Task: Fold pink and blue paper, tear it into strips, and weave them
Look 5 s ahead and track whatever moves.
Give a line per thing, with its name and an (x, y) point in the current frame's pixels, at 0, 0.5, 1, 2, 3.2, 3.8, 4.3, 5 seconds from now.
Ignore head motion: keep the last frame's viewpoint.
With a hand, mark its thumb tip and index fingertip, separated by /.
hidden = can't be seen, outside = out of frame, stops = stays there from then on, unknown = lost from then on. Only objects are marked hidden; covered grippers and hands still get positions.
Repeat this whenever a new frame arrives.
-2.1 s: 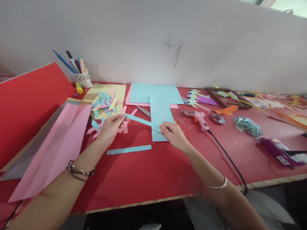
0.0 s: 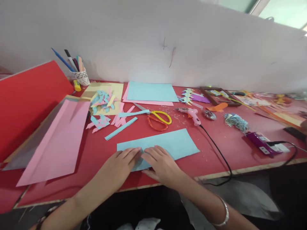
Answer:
long light blue paper sheet: (159, 147) (151, 151) (148, 151) (146, 152) (146, 151) (149, 150) stops
left hand: (126, 164)/(140, 156) (132, 161)/(130, 162) (130, 151)/(126, 155) (122, 150)/(117, 158) (123, 149)/(127, 145) (143, 184)/(150, 157) (128, 192)/(137, 159) (121, 192)/(132, 161)
right hand: (142, 169)/(142, 159) (147, 159)/(152, 160) (149, 148)/(153, 150) (149, 142)/(154, 147) (149, 141)/(155, 146) (149, 141)/(155, 146) (149, 143)/(148, 136) (178, 172)/(171, 150)

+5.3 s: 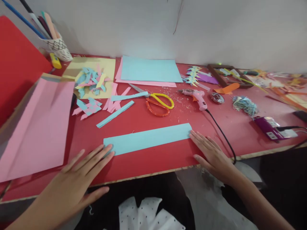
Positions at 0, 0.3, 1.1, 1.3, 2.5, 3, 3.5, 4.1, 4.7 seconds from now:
long light blue paper sheet: (149, 139) (149, 138) (151, 132) (155, 145) (144, 151) (144, 146) (144, 142) (143, 145) (137, 148)
left hand: (107, 183)/(114, 155) (122, 163)/(122, 148) (145, 138)/(144, 136) (155, 139)/(144, 143) (145, 140)/(138, 145) (81, 138)/(80, 148) (136, 142)/(131, 145) (126, 142)/(126, 147) (129, 142)/(129, 144)
right hand: (194, 153)/(190, 134) (182, 145)/(176, 134) (164, 132)/(162, 136) (164, 135)/(162, 139) (151, 141)/(156, 143) (178, 136)/(183, 142) (154, 137)/(154, 140) (179, 133)/(180, 141) (160, 142)/(164, 144)

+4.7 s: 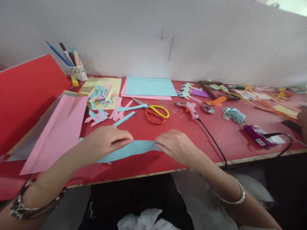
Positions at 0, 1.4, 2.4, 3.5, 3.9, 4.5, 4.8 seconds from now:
long light blue paper sheet: (137, 148) (141, 146) (138, 141) stops
left hand: (130, 140)/(130, 145) (131, 151)/(131, 136) (124, 149)/(128, 150) (132, 144)/(127, 149) (131, 145)/(126, 149) (127, 142)/(121, 149) (126, 143)/(119, 149)
right hand: (155, 143)/(159, 146) (157, 155)/(156, 143) (157, 146)/(155, 148) (148, 145)/(153, 148) (148, 142)/(151, 145) (149, 139)/(154, 144) (149, 139)/(155, 144)

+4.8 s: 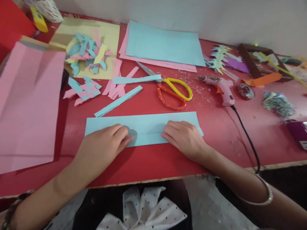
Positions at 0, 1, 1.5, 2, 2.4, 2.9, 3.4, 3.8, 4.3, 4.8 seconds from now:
left hand: (129, 135)/(120, 140) (94, 139)/(96, 135) (161, 178)/(162, 146) (164, 175)/(162, 141) (165, 176)/(162, 142) (144, 175)/(144, 143) (127, 179)/(125, 146) (128, 138)/(126, 130) (122, 141)/(114, 145) (116, 138)/(101, 150)
right hand: (161, 132)/(167, 137) (162, 132)/(167, 135) (159, 133)/(165, 135) (170, 133)/(175, 137) stops

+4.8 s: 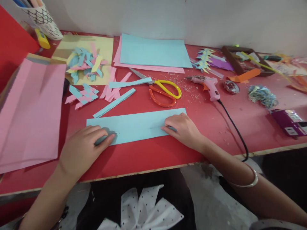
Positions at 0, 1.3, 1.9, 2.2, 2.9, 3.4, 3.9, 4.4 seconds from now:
left hand: (113, 135)/(100, 146) (133, 159)/(133, 139) (132, 164)/(131, 141) (132, 163)/(131, 141) (131, 163)/(132, 142) (144, 161)/(136, 140) (145, 163)/(145, 138) (144, 163)/(144, 138)
right hand: (162, 127)/(168, 131) (162, 126)/(169, 131) (122, 136)/(119, 128) (117, 133)/(119, 132) (145, 98)/(135, 89) (166, 128)/(170, 131) (174, 124)/(179, 130) (179, 125)/(184, 131)

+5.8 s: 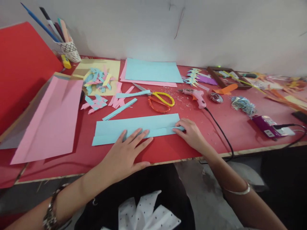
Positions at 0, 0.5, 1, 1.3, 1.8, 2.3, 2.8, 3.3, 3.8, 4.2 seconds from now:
long light blue paper sheet: (138, 128) (139, 128) (139, 128) (138, 128) (140, 127) (139, 127) (140, 127) (139, 128) (150, 132) (150, 132)
left hand: (149, 162)/(152, 139) (158, 161)/(164, 136) (157, 162)/(161, 136) (158, 155)/(161, 135) (161, 135)/(156, 137) (159, 131)/(153, 135) (151, 131)/(144, 137) (127, 132)/(120, 139) (141, 138)/(135, 141) (132, 137)/(122, 144)
right hand: (173, 128)/(176, 131) (175, 127)/(177, 131) (175, 125)/(181, 131) (180, 128)/(184, 132) (182, 133)/(181, 135) (179, 129)/(184, 135) (180, 129)/(186, 136) (179, 129)/(185, 135) (155, 141)/(155, 139) (151, 135)/(157, 140)

